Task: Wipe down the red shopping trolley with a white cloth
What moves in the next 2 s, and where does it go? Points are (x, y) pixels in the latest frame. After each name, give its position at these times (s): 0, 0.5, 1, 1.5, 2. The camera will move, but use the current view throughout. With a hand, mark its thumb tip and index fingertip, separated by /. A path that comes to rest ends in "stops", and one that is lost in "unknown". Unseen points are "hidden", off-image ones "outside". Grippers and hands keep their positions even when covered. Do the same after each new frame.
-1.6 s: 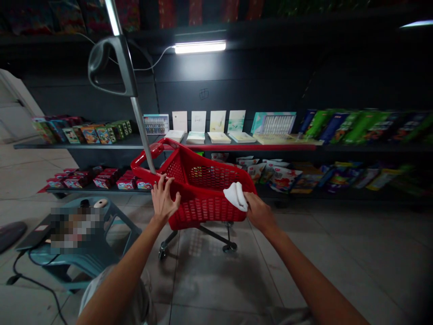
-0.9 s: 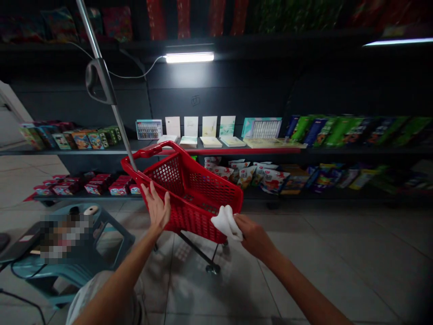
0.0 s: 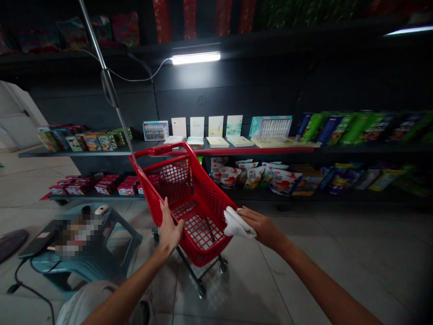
red shopping trolley: (188, 208) (186, 212) (193, 213) (197, 211) (196, 211)
white cloth: (237, 224) (231, 225) (224, 210) (224, 205) (205, 222)
left hand: (180, 220)/(165, 198) (171, 221)/(160, 198) (165, 219)/(164, 194) (167, 208)/(168, 200) (159, 211)/(161, 209)
right hand: (244, 225)/(232, 217) (237, 223)/(225, 215) (231, 211)/(220, 203) (230, 208)/(220, 197) (218, 229)/(208, 222)

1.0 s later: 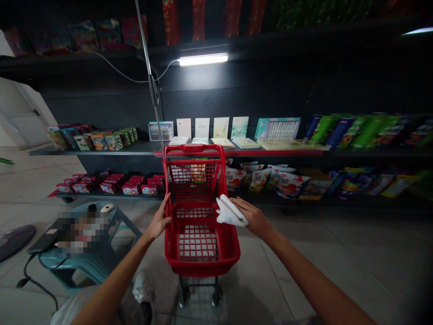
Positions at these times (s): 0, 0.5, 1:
white cloth: (230, 212) (230, 207) (212, 224)
left hand: (171, 220)/(170, 194) (172, 209)/(173, 200) (164, 211)/(166, 209)
right hand: (237, 214)/(226, 205) (236, 211)/(227, 199) (224, 231)/(214, 224)

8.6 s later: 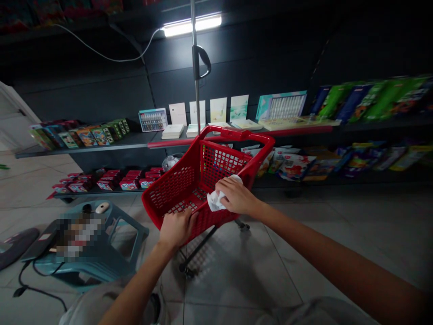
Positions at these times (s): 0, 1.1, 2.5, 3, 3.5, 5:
red shopping trolley: (202, 190) (217, 183) (225, 182) (225, 181) (223, 181) (231, 177)
white cloth: (221, 195) (254, 190) (190, 202) (215, 202) (186, 210) (199, 188)
left hand: (196, 214)/(190, 219) (173, 201)/(163, 186) (172, 197)/(165, 177) (171, 195)/(164, 175) (172, 195)/(163, 178) (72, 254)/(68, 244)
right hand: (223, 196)/(219, 196) (252, 198)/(255, 189) (182, 198)/(184, 197) (223, 199)/(223, 202) (188, 204)/(191, 205) (197, 184)/(202, 182)

